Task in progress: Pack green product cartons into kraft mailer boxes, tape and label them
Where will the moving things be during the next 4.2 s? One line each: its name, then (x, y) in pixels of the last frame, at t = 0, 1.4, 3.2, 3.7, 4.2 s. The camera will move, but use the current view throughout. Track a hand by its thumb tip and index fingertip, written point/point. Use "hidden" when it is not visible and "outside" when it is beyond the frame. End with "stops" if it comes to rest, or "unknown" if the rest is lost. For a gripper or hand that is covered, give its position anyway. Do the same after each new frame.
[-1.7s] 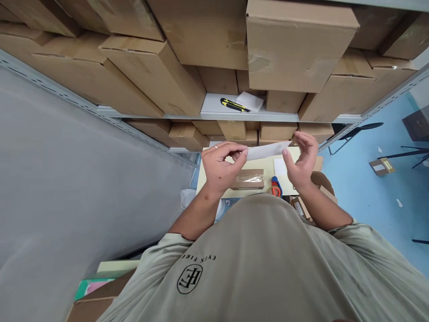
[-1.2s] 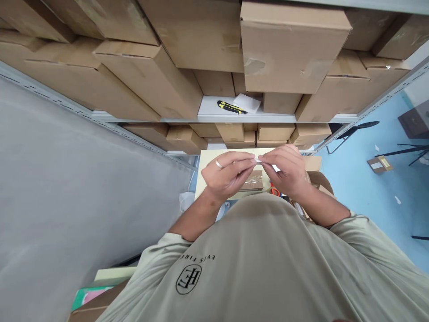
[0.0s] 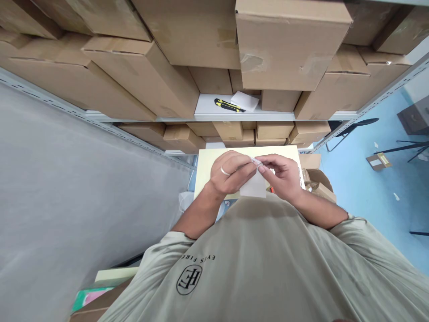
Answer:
white shipping label: (254, 182) (286, 152) (239, 172) (243, 174) (246, 177)
left hand: (254, 167)/(258, 168) (202, 176)/(200, 176) (93, 266)/(71, 271) (239, 169)/(236, 172) (238, 177)/(238, 175)
right hand: (256, 168)/(251, 161) (291, 148)/(294, 154) (248, 171)/(239, 164) (249, 172)/(240, 163) (253, 173)/(249, 165)

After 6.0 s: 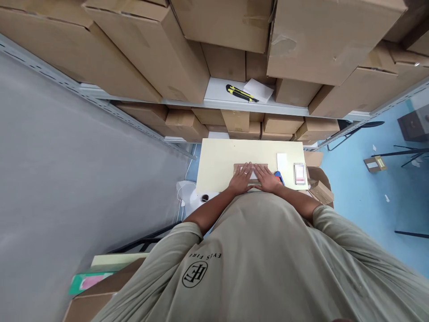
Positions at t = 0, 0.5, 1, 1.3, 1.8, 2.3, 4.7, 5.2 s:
left hand: (253, 186)/(252, 167) (243, 186)/(240, 164) (246, 184)/(250, 164) (249, 185)/(247, 162) (244, 184)/(247, 164) (245, 183)/(246, 163) (228, 211)/(228, 212) (218, 213)/(221, 212)
right hand: (255, 185)/(252, 170) (265, 185)/(267, 168) (267, 184)/(272, 168) (270, 183)/(275, 169) (264, 181)/(267, 164) (262, 185)/(259, 164) unknown

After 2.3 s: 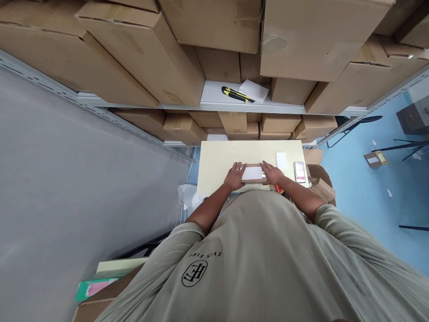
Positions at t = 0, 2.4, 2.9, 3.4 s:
left hand: (245, 184)/(245, 164) (230, 212)/(230, 213) (220, 214)/(222, 214) unknown

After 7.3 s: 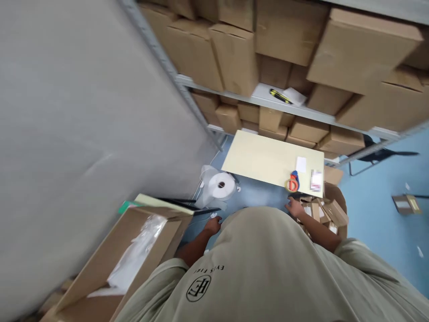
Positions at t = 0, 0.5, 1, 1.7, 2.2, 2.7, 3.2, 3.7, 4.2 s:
green product carton: (126, 207) (126, 207) (126, 207) (126, 207) (124, 207) (122, 208) (125, 182) (247, 165) (291, 174)
left hand: (225, 222)/(224, 221) (212, 221)/(208, 219) (153, 251)/(155, 246) (93, 211)/(71, 216) unknown

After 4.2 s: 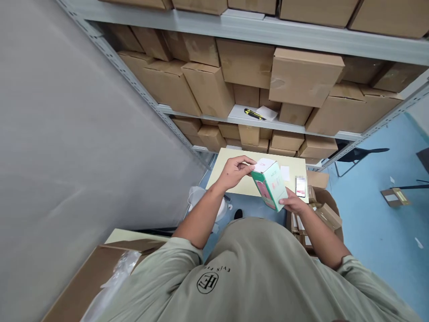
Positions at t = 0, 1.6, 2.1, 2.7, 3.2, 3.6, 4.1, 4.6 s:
green product carton: (269, 184) (260, 159) (272, 153) (268, 158) (262, 158) (258, 174) (261, 176) (256, 154)
pale blue bottle: hidden hidden hidden (261, 150) (247, 137) (232, 135) (236, 145) (246, 134)
left hand: (256, 167)/(256, 166) (256, 137)/(256, 129) (270, 150)/(264, 154) (262, 157)/(258, 154) (243, 136)/(236, 133) (217, 126)/(215, 130) (220, 135)/(221, 140) (228, 124)/(232, 128)
right hand: (278, 203)/(268, 187) (254, 171)/(263, 158) (264, 168)/(272, 157) (264, 167)/(271, 157) (259, 168)/(266, 159) (256, 182)/(263, 178) (263, 185)/(266, 181) (261, 148)/(267, 132)

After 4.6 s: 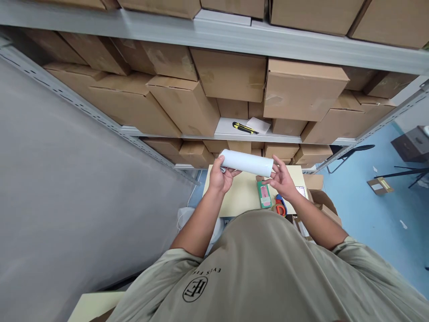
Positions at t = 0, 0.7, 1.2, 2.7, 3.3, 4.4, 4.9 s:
pale blue bottle: (247, 163) (260, 165) (256, 167) (275, 173) (274, 175) (262, 167) (264, 168)
left hand: (223, 154)/(227, 154) (244, 163)/(240, 147) (248, 163)/(238, 148) (260, 173)/(270, 209) (266, 190)/(264, 182) (266, 167)/(258, 157) (268, 179)/(266, 167)
right hand: (268, 181)/(270, 156) (283, 165)/(282, 165) (288, 158)/(264, 175) (278, 171)/(272, 161) (274, 158)/(269, 168) (268, 186)/(259, 181) (275, 170)/(265, 190)

